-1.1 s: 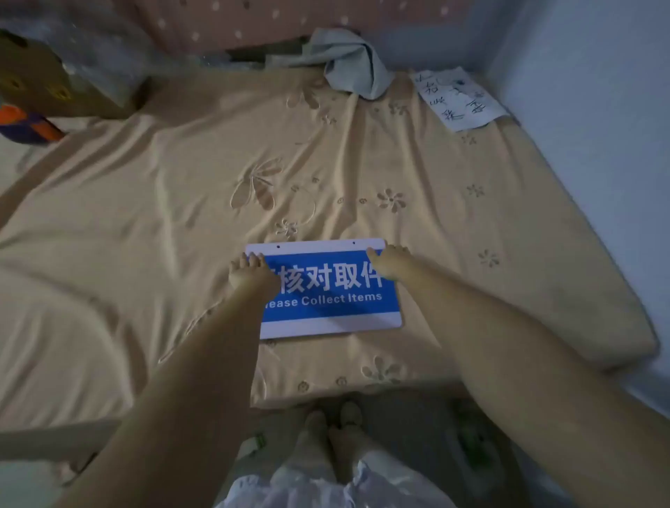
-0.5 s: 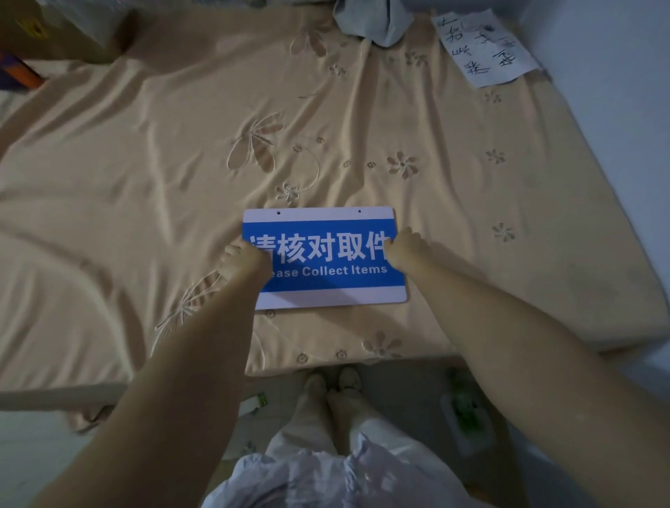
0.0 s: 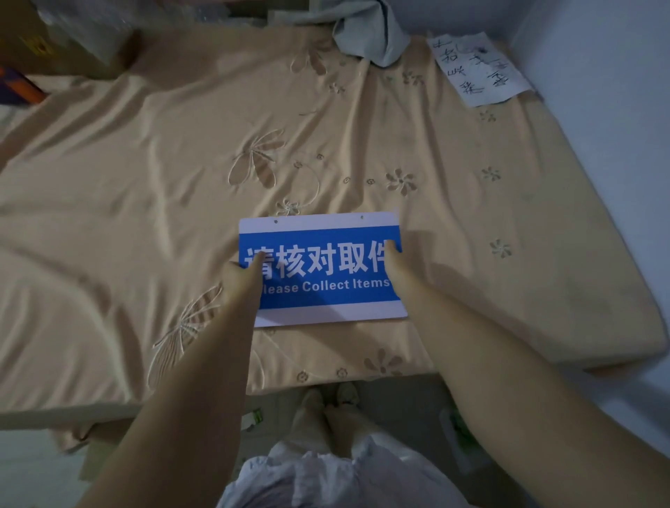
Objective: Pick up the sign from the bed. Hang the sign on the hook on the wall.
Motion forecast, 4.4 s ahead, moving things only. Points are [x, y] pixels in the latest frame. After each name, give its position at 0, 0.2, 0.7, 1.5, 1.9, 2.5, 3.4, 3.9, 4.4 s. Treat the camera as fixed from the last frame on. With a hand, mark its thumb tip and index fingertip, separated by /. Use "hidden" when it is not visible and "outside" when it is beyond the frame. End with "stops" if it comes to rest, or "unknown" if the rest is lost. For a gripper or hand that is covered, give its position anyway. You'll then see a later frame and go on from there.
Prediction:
blue and white sign: [322, 267] [326, 241] [373, 165] outside outside hidden hidden hidden hidden
left hand: [261, 251]/[257, 263] [267, 225]/[254, 230] [304, 130]/[283, 115] [664, 74]/[625, 49] outside unknown
right hand: [387, 239]/[387, 255] [400, 220]/[402, 229] [459, 152]/[475, 143] outside unknown

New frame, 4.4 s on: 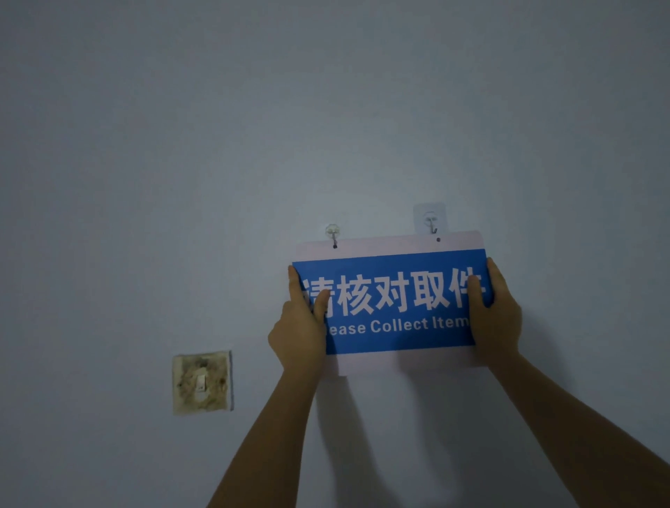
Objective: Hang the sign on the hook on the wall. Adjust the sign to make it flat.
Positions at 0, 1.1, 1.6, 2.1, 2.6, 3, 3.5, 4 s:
blue and white sign: [392, 302] [396, 283] [390, 300] [391, 300] [389, 297] stops
left hand: [321, 288]/[284, 264] [330, 292]/[292, 274] [322, 288]/[287, 265] [325, 293]/[286, 265] [322, 298]/[288, 268] [318, 306]/[293, 286] [387, 382]/[368, 360] [343, 399]/[316, 372]
right hand: [476, 279]/[491, 259] [474, 237]/[483, 216] [476, 266]/[485, 244] [472, 271]/[481, 252] [468, 286]/[481, 263] [474, 303]/[477, 277] [410, 385]/[402, 347] [472, 374]/[470, 341]

